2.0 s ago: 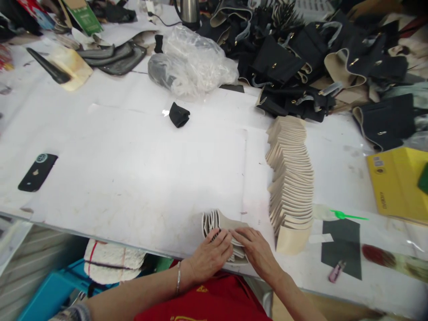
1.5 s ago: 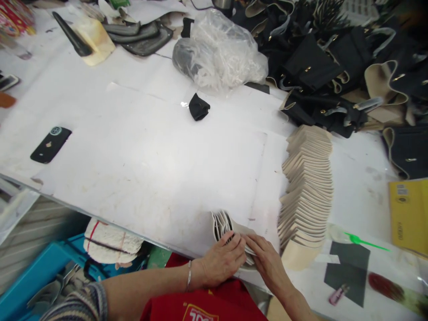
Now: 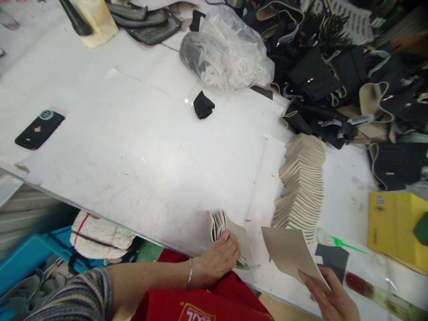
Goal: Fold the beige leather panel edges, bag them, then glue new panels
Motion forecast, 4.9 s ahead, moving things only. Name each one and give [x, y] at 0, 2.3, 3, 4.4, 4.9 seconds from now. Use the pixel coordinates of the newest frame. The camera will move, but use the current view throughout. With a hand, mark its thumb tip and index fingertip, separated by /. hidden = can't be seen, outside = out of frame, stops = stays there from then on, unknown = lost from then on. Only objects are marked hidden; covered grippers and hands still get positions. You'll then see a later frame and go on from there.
beige leather panel: [293, 255] outside hidden hidden hidden
stack of folded beige panels: [227, 237] outside outside stops
right hand: [300, 278]/[303, 271] outside unknown

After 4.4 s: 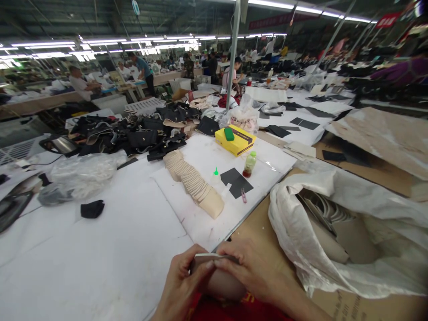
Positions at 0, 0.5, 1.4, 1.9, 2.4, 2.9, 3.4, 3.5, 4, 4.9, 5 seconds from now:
beige leather panel: [219, 276] [215, 265] [208, 261] [216, 283] [213, 281] [215, 292] [214, 293] [214, 293] [215, 292] [219, 292] [221, 292]
left hand: [217, 260]/[213, 270] [209, 251]/[207, 254] [196, 237]/[193, 222] [204, 260]/[206, 264] [201, 257]/[204, 263] [208, 267]/[207, 269] [202, 266]/[208, 270] [202, 265]/[208, 270] [200, 264]/[205, 273] stops
right hand: [216, 260]/[222, 272] [222, 256]/[216, 246] [211, 231]/[209, 241] [216, 257]/[220, 260] [214, 250]/[219, 252] [213, 262]/[210, 257] [215, 255]/[210, 260] [215, 254]/[211, 260] [211, 256]/[210, 260] [216, 259]/[210, 256] [216, 261]/[211, 254]

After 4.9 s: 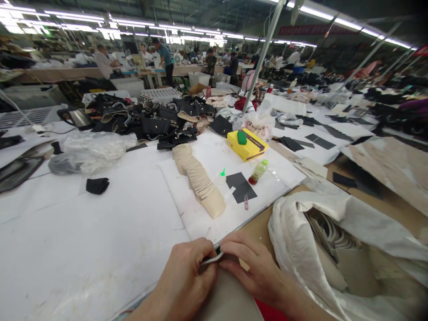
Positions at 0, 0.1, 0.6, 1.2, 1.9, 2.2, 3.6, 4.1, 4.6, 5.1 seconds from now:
beige leather panel: [226, 296] [228, 297] [228, 295] [226, 295] [223, 286] [226, 292] [233, 263] [233, 268] [232, 284] [223, 263]
left hand: [207, 266]/[213, 274] [209, 266]/[213, 274] [212, 266]/[216, 274] [217, 260]/[223, 273] [214, 261]/[217, 274] [207, 266]/[219, 279] [231, 252]/[221, 255] [232, 252]/[219, 262] [228, 253]/[218, 264] [227, 257]/[221, 262]
right hand: [225, 262]/[219, 258] [224, 264]/[220, 256] [222, 258]/[222, 264] [226, 260]/[225, 265] [230, 262]/[226, 265] [229, 266]/[226, 273] [231, 257]/[234, 256] [229, 254]/[230, 258] [225, 255]/[238, 271] [229, 259]/[227, 252]

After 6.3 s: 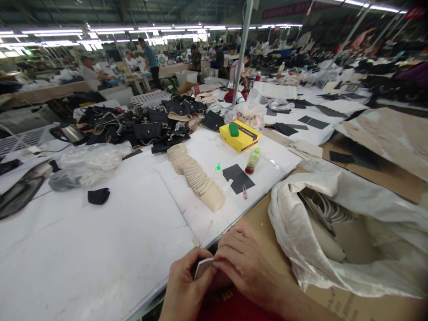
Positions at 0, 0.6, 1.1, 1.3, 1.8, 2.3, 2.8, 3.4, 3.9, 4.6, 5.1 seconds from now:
beige leather panel: [207, 269] [207, 292] [197, 301] [197, 305] [200, 296] [203, 288] [202, 276] [209, 284] [213, 279] [208, 260] [199, 249]
left hand: [218, 264]/[215, 268] [213, 271]/[214, 281] [213, 283]/[208, 293] [208, 293]/[204, 300] [204, 290]/[207, 295] [204, 284]/[198, 295] [204, 277]/[210, 286] [207, 285]/[211, 291] [213, 281]/[213, 294] [207, 275]/[207, 291] [202, 276]/[208, 283]
right hand: [217, 258]/[219, 265] [214, 270]/[216, 277] [210, 286]/[212, 290] [210, 291]/[214, 298] [210, 292]/[215, 291] [208, 287]/[209, 291] [209, 271]/[208, 279] [207, 287]/[214, 292] [212, 286]/[220, 290] [210, 278]/[219, 281] [235, 244]/[228, 242]

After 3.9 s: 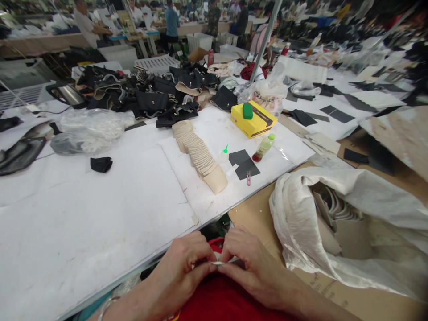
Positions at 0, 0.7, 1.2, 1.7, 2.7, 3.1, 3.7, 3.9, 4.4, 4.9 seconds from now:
beige leather panel: [218, 259] [214, 241] [205, 229] [208, 211] [227, 264] [216, 268] [212, 269] [210, 272] [207, 278] [206, 285]
left hand: [218, 261]/[217, 274] [213, 256]/[212, 270] [207, 256]/[213, 263] [231, 237]/[234, 227] [228, 228]/[220, 236] [222, 230]/[216, 238] [216, 230]/[213, 235] [212, 235]/[214, 239] [212, 239]/[210, 244] [213, 240]/[211, 247]
right hand: [216, 265]/[225, 270] [215, 258]/[224, 262] [241, 228]/[233, 225] [227, 213]/[237, 227] [235, 245]/[236, 234] [226, 242]/[228, 233] [223, 237]/[222, 236] [222, 239]/[221, 242] [220, 239]/[220, 245] [220, 241]/[217, 248]

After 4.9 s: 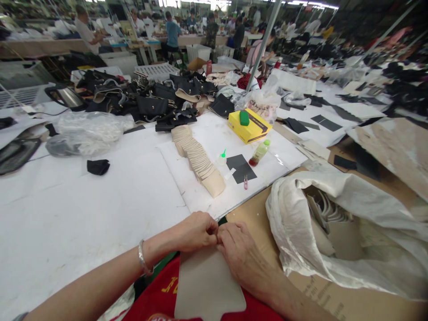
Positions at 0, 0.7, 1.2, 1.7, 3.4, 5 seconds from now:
beige leather panel: [207, 283] [212, 279] [219, 277] [224, 274] [188, 272] [368, 233]
left hand: [213, 239]/[212, 246] [216, 245]/[221, 249] [222, 242]/[226, 247] [219, 241]/[223, 247] [173, 247]/[166, 263] unknown
right hand: [221, 240]/[218, 247] [224, 243]/[223, 243] [226, 240]/[230, 251] [235, 243]/[233, 247] [205, 241]/[209, 249] [405, 250]/[395, 259]

